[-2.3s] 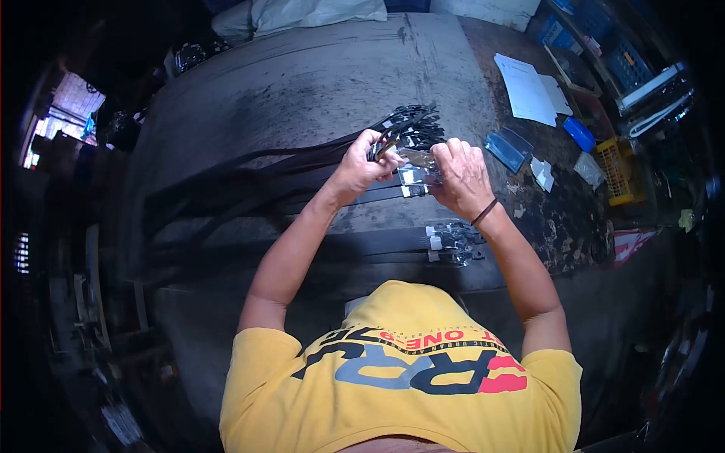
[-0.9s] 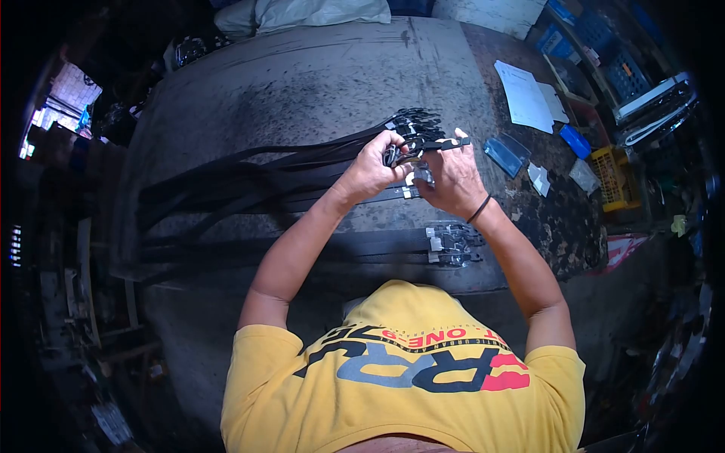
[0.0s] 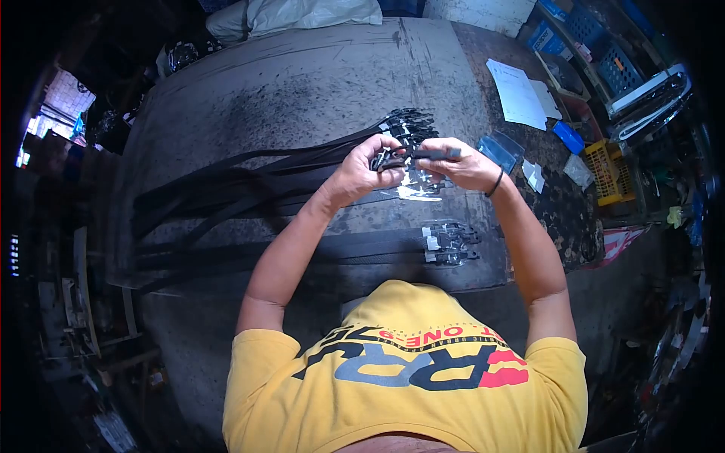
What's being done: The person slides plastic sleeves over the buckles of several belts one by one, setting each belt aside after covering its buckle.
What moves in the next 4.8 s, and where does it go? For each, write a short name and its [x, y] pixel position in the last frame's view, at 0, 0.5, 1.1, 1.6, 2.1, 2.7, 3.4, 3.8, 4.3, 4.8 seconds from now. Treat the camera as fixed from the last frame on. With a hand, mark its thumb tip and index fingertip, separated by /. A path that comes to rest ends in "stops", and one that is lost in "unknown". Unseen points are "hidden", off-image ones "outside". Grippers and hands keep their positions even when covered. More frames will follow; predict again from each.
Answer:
black belt with metal buckle: [278, 179] [276, 180] [284, 181] [263, 180] [266, 181] [274, 189] [263, 192] [260, 190] stops
clear plastic sleeve: [421, 185] [412, 183] [418, 181] [445, 175] [447, 177] [419, 178] [407, 179] [400, 187] [384, 191] [370, 182]
left hand: [406, 174]/[401, 149] [403, 158]/[396, 142] [412, 167]/[394, 143] [378, 182]/[364, 145] [383, 184]/[375, 150] [412, 202]/[404, 157] [377, 184]/[374, 171] [368, 191]/[368, 186] [361, 202]/[378, 177] [354, 194]/[368, 173]
right hand: [418, 164]/[420, 169] [398, 200]/[407, 148] [411, 183]/[418, 163] [438, 186]/[449, 169] [446, 191]/[455, 167] [435, 187]/[432, 167] [423, 189]/[420, 166] [416, 196]/[415, 175] [390, 206]/[386, 178] [376, 191]/[368, 169]

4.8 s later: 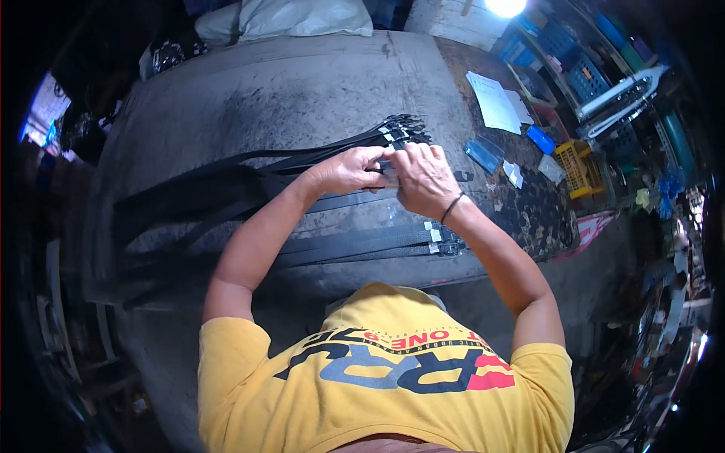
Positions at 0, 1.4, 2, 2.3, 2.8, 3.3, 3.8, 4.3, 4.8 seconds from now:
black belt with metal buckle: [261, 186] [258, 192] [295, 181] [312, 254] [302, 257] stops
clear plastic sleeve: [399, 172] [406, 163] [552, 186] [507, 210] [443, 231] stops
left hand: [387, 182]/[395, 164] [391, 185]/[393, 162] [137, 219]/[137, 201] [92, 264]/[90, 246] [165, 282]/[151, 285] [161, 269]/[151, 269] [158, 286]/[147, 282] [175, 256]/[158, 255] [345, 225]/[341, 220]
right hand: [405, 180]/[399, 160] [408, 171]/[400, 160] [545, 187]/[546, 170] [502, 217]/[496, 196] [430, 253]/[432, 211] [391, 276]/[410, 247] [394, 283]/[414, 263] [433, 284]/[436, 277] [535, 209]/[534, 207]

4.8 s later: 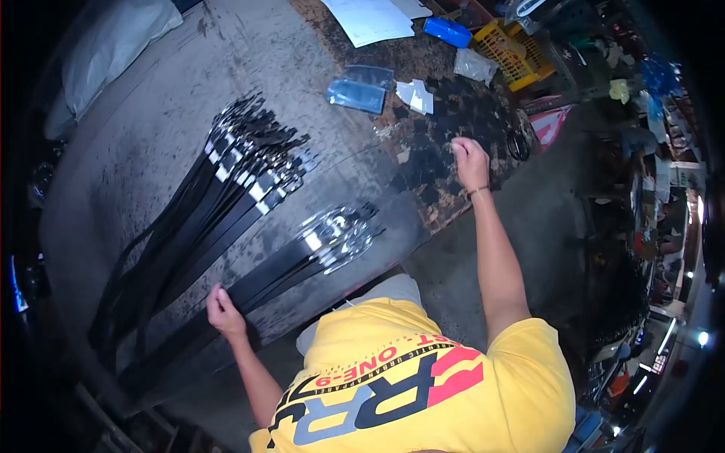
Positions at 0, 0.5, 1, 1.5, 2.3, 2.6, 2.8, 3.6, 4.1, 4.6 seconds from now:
clear plastic sleeve: [369, 77] [378, 71] [367, 58] [356, 59] [280, 242] [300, 246] [288, 258] [281, 279] [294, 297] [263, 288]
left hand: [220, 291]/[217, 285] [261, 292]/[257, 287] [270, 294]/[264, 289] [271, 277]/[266, 269] [273, 224]/[270, 205] [243, 236]/[262, 217] [265, 249]/[269, 225] [250, 264]/[253, 264] [290, 276]/[292, 269] [295, 256]/[297, 247]
right hand: [458, 146]/[457, 143] [392, 81]/[390, 78] [364, 75]/[370, 59] [356, 70]/[359, 70] [296, 190]/[294, 181] [297, 193]/[307, 192] [295, 199]/[300, 200] [316, 159]/[304, 122] [320, 251]/[271, 243] [311, 251]/[266, 237]

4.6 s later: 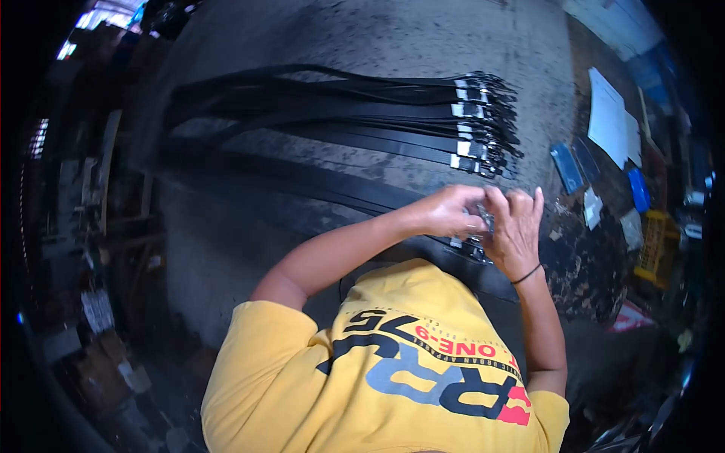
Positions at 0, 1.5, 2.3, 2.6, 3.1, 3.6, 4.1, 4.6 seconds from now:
black belt with metal buckle: hidden [376, 96] [356, 100] [332, 106] [328, 129] [335, 140] [315, 155] [310, 153]
clear plastic sleeve: [487, 215] [529, 146] [579, 148] [582, 163] [555, 198] [516, 188] [497, 188] [486, 182]
left hand: [489, 218]/[489, 215] [481, 129]/[475, 106] [498, 153]/[498, 111] [486, 153]/[484, 108] [466, 177]/[481, 133] [479, 199]/[504, 154] [474, 200]/[511, 141] [464, 189]/[483, 156]
right hand: [488, 227]/[490, 187] [520, 134]/[523, 133] [554, 151]/[566, 126] [551, 171]/[575, 147] [559, 211]/[574, 179] [532, 218]/[542, 178] [518, 213]/[522, 176] [504, 206]/[507, 181]

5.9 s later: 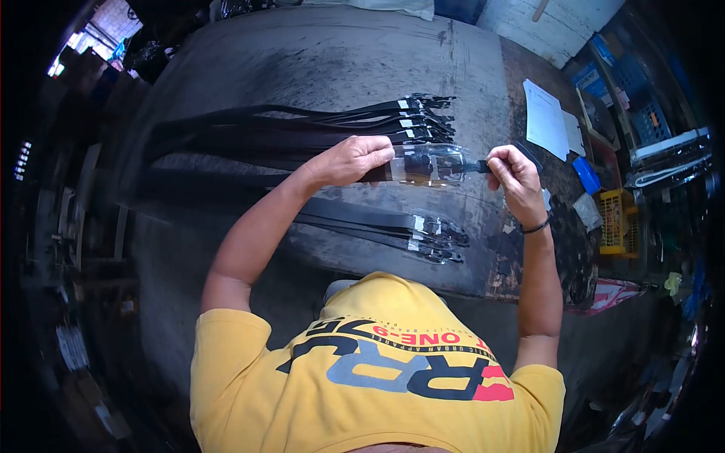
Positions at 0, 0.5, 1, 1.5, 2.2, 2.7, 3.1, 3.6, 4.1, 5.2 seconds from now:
black belt with metal buckle: [289, 170] [281, 190] [260, 186] [282, 173] [301, 189] [289, 192] [283, 190] [307, 191] stops
clear plastic sleeve: [428, 165] [420, 166] [412, 168] [467, 162] [467, 208] [434, 206] stops
clear plastic sleeve: [526, 159] [526, 159] [526, 159] [526, 159] [526, 159] [526, 159] [526, 159] [526, 159] [526, 159] [469, 181]
left hand: [393, 154]/[391, 166] [385, 158]/[386, 171] [388, 167]/[387, 162] [289, 179]/[296, 165] [126, 161]/[128, 143] [203, 201]/[191, 192] [201, 196]/[190, 189] [231, 255]/[217, 256] [284, 300]/[276, 301] [496, 182]/[489, 185]
right hand: [491, 159]/[487, 162] [487, 153]/[483, 151] [447, 186]/[459, 126] [471, 171]/[457, 145] [452, 214]/[452, 183] [411, 213]/[430, 189] [412, 211]/[428, 188] [479, 231]/[490, 223] [542, 185]/[544, 179] [503, 186]/[495, 187]

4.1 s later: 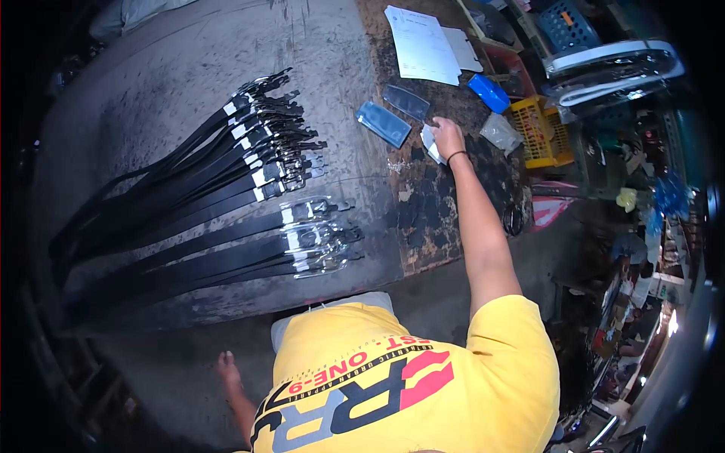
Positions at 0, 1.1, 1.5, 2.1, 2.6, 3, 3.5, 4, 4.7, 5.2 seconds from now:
clear plastic sleeve: [407, 103] [338, 162] [318, 152] [298, 149] [299, 164] [266, 170] [256, 169] [239, 175] [235, 185] [235, 180]
clear plastic sleeve: hidden [350, 162] [392, 117] stops
clear plastic sleeve: hidden hidden hidden hidden [327, 199] [375, 123] [372, 142] stops
left hand: [226, 352]/[222, 354] [358, 174]/[352, 177] [327, 154]/[330, 163] [310, 162]/[315, 173] [325, 183]/[320, 204] [264, 193]/[279, 210] [244, 210]/[262, 221] [199, 240]/[222, 246] [217, 231]/[233, 231] [223, 226]/[237, 231]
right hand: [433, 128]/[435, 119] [372, 170]/[363, 173] [401, 121]/[399, 122] [380, 127]/[384, 128] [343, 181]/[343, 169] [397, 117]/[408, 103] [306, 224]/[301, 204] [254, 254]/[253, 239] [263, 238]/[258, 218] [260, 238]/[258, 229]

